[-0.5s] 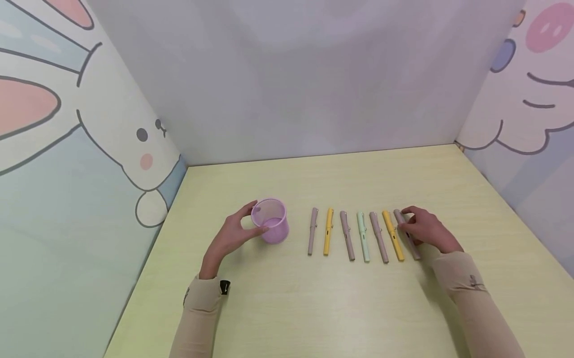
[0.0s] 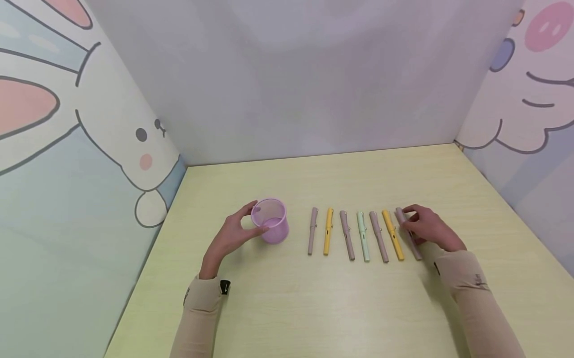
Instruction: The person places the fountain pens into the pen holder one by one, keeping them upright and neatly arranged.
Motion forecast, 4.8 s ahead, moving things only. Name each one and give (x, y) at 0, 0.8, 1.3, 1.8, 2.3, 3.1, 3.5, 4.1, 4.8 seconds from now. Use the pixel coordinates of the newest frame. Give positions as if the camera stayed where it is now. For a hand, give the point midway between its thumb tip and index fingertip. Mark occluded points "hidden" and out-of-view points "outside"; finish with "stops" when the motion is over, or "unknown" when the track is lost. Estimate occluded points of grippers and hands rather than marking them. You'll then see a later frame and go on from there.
mauve fountain pen: (408, 234) (403, 222) (390, 209) (365, 203) (341, 201) (322, 201) (313, 199) (303, 197) (297, 193)
right hand: (406, 221) (407, 205) (395, 193) (372, 187) (348, 184) (329, 185) (321, 182) (312, 182) (307, 179)

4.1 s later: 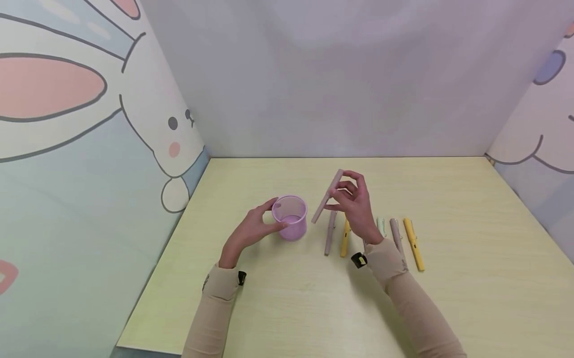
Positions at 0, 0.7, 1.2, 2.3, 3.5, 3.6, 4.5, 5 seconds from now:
mauve fountain pen: (327, 196) (321, 192) (315, 193) (294, 210) stops
right hand: (337, 182) (332, 179) (325, 180) (316, 188) (352, 187) (355, 187) (388, 188) (402, 194)

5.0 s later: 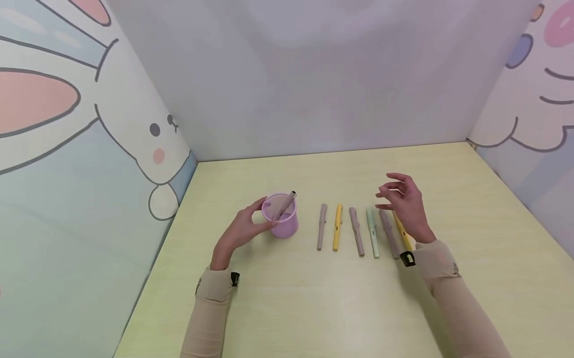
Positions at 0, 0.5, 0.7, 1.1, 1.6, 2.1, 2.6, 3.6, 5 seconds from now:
right hand: (387, 182) (398, 187) (401, 189) (410, 193) (410, 198) (413, 204) (409, 210) (403, 214) (408, 213)

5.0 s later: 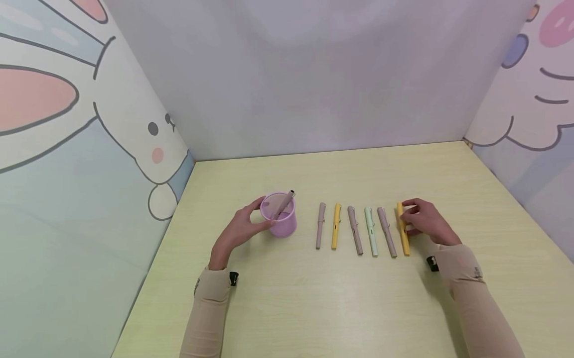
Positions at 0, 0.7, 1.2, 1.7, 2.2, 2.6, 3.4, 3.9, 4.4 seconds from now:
yellow fountain pen: (404, 229) (398, 218) (387, 211) (376, 206) (365, 202) (359, 201) (342, 198) (332, 195) (324, 195)
right hand: (406, 212) (403, 199) (393, 194) (382, 189) (372, 185) (366, 184) (350, 181) (339, 178) (331, 178)

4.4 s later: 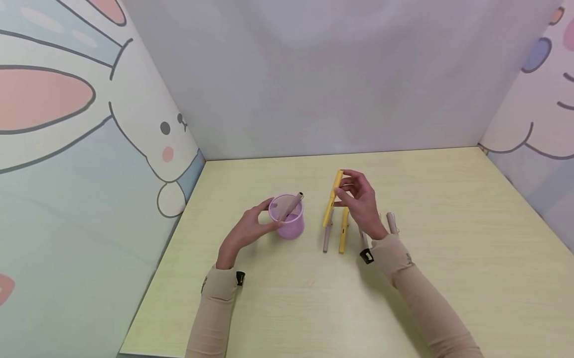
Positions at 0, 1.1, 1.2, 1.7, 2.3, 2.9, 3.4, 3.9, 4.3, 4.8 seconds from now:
yellow fountain pen: (333, 198) (317, 194) (316, 194) (313, 193) (309, 192) (282, 207) stops
right hand: (340, 181) (327, 178) (326, 178) (323, 178) (319, 178) (315, 183) (340, 181) (366, 181) (378, 184) (390, 187)

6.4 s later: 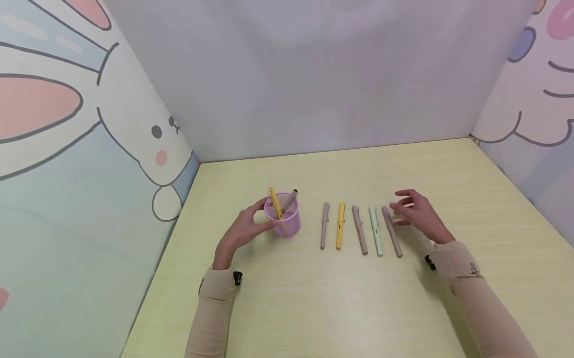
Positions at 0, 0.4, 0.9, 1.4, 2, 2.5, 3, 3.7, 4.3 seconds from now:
mauve fountain pen: (392, 232) (392, 232) (392, 232) (392, 232) (389, 230) (389, 230) (391, 230) (390, 222) (389, 209)
right hand: (397, 200) (395, 204) (395, 207) (393, 211) (389, 215) (388, 217) (391, 215) (393, 206) (396, 191)

